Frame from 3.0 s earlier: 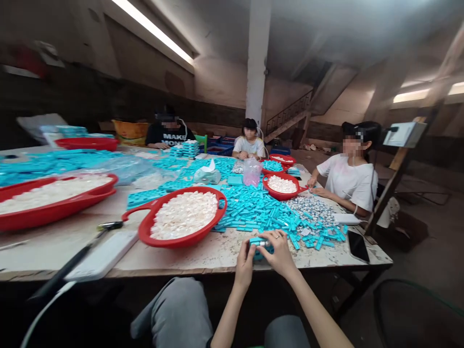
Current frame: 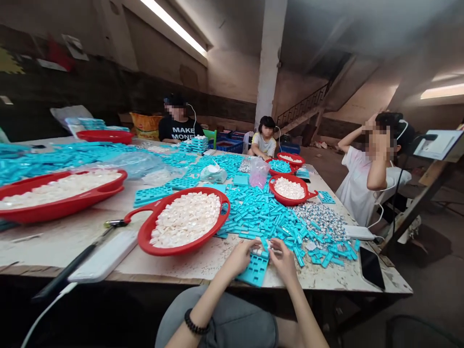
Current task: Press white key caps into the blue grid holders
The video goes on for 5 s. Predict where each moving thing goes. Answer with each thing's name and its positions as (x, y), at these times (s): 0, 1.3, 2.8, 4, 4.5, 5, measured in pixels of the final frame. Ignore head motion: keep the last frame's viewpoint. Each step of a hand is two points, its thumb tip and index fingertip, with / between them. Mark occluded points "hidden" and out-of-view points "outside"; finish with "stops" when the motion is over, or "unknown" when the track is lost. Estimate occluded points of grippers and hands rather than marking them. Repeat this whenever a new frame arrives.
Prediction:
left hand: (252, 253)/(263, 244) (245, 266)/(248, 248) unknown
right hand: (271, 248)/(269, 240) (262, 258)/(263, 257) (262, 254)/(262, 255) (268, 254)/(263, 253) stops

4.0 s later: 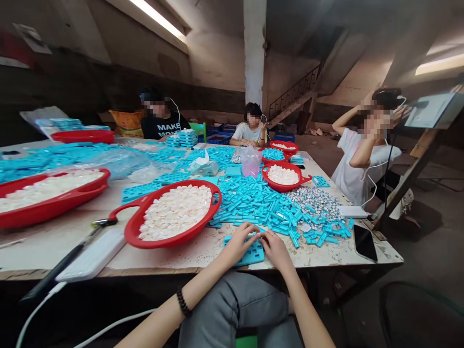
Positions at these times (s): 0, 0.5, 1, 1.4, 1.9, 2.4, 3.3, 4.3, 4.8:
left hand: (259, 233)/(260, 234) (254, 229)/(256, 232) (255, 228)/(256, 231) (256, 229)/(256, 231) (254, 228)/(255, 231) (258, 233)/(258, 235) (259, 236)/(260, 234) (260, 246)/(261, 240) (265, 255)/(263, 235)

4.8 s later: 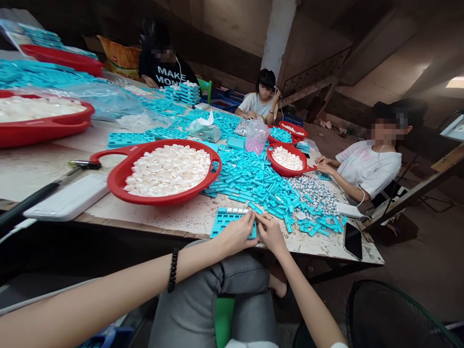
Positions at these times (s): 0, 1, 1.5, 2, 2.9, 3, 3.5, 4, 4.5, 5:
left hand: (256, 236)/(258, 216) (256, 237)/(258, 217) (256, 236)/(258, 219) (256, 236)/(259, 215) (254, 213)/(255, 209) (253, 213)/(254, 209) (251, 216)/(253, 213) (246, 219)/(249, 211) (247, 220)/(250, 213) (242, 214)/(250, 211)
right hand: (260, 223)/(250, 214) (259, 224)/(250, 215) (260, 224)/(251, 215) (258, 222)/(251, 214) (252, 215)/(251, 214) (251, 216)/(251, 215) (248, 220)/(250, 219) (244, 222)/(251, 212) (239, 225)/(242, 210) (240, 223)/(241, 209)

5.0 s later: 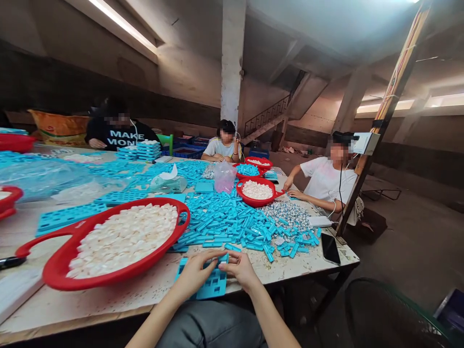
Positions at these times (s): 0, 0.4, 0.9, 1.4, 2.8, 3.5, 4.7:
left hand: (220, 259)/(228, 253) (203, 251)/(202, 243) (202, 264)/(201, 259) (200, 267)/(199, 264) (199, 263)/(197, 258) (197, 266)/(197, 258) (198, 275)/(200, 254)
right hand: (217, 269)/(218, 254) (218, 267)/(221, 255) (220, 262)/(221, 249) (220, 263)/(219, 253) (221, 262)/(219, 253) (235, 256)/(234, 248) (277, 235)/(278, 235)

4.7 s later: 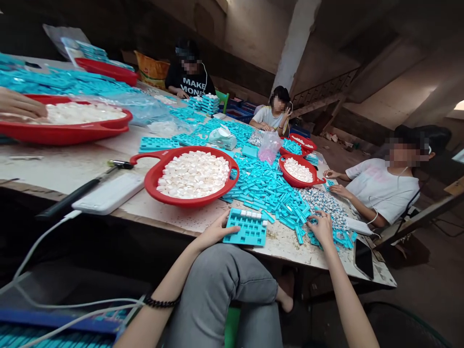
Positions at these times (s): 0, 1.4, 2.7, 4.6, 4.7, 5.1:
blue grid holder: (245, 228) (254, 230) (253, 230) (249, 234) stops
white key cap: hidden hidden hidden (219, 190) (229, 198) (247, 215)
left hand: (243, 227)/(243, 210) (237, 228)/(246, 216) stops
right hand: (308, 221)/(309, 220) (243, 223)/(240, 221) (244, 223)/(239, 221) (221, 192)/(221, 187) (230, 202)/(232, 196) (248, 219)/(248, 216)

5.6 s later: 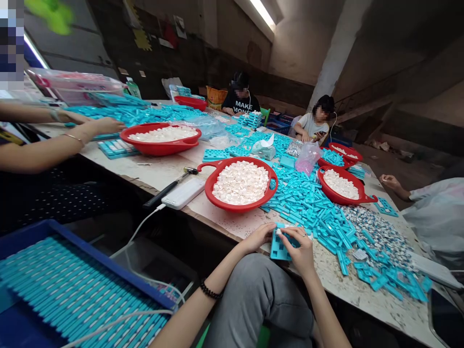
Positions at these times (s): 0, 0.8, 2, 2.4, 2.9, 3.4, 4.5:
left hand: (277, 224)/(281, 231) (285, 235)/(287, 234) (287, 235)/(283, 229) stops
right hand: (282, 234)/(279, 231) (282, 237)/(280, 235) (299, 240)/(295, 239) (375, 262)/(367, 254) (435, 301)/outside (430, 298)/outside (433, 302)/outside

